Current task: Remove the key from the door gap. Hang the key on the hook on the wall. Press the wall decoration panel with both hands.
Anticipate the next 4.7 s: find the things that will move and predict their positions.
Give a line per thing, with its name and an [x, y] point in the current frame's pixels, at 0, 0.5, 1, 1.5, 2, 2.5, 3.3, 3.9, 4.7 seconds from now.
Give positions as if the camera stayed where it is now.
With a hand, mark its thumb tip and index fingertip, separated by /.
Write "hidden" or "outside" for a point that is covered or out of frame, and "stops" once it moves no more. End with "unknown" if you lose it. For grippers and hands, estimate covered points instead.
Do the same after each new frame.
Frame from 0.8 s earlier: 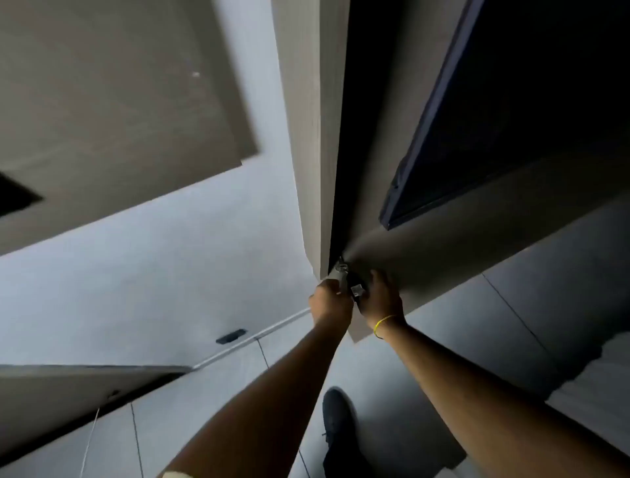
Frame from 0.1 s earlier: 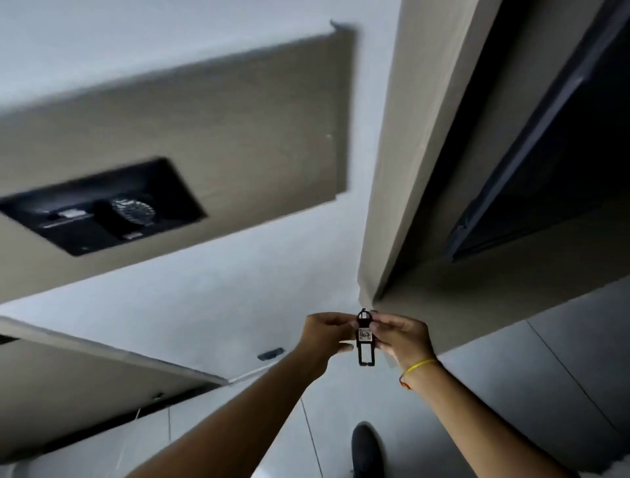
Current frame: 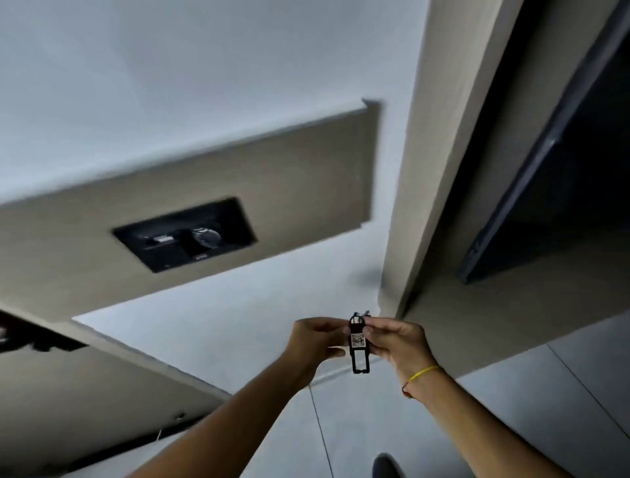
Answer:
key with black tag and white label: [358, 341] [125, 186] [118, 171] [122, 172] [126, 205] [145, 222] [154, 230] stops
left hand: [349, 334]/[353, 331] [87, 186]/[101, 178] [76, 162]/[89, 154] [80, 163]/[90, 156] [94, 210]/[87, 198] [116, 227]/[119, 219] outside [5, 257]/outside [0, 266]/outside
right hand: [364, 334]/[362, 321] [120, 177]/[108, 155] [117, 159]/[103, 137] [124, 159]/[115, 139] [146, 202]/[134, 191] [161, 222]/[154, 216] [251, 182]/[232, 140] [248, 188]/[235, 137] [245, 187]/[232, 135]

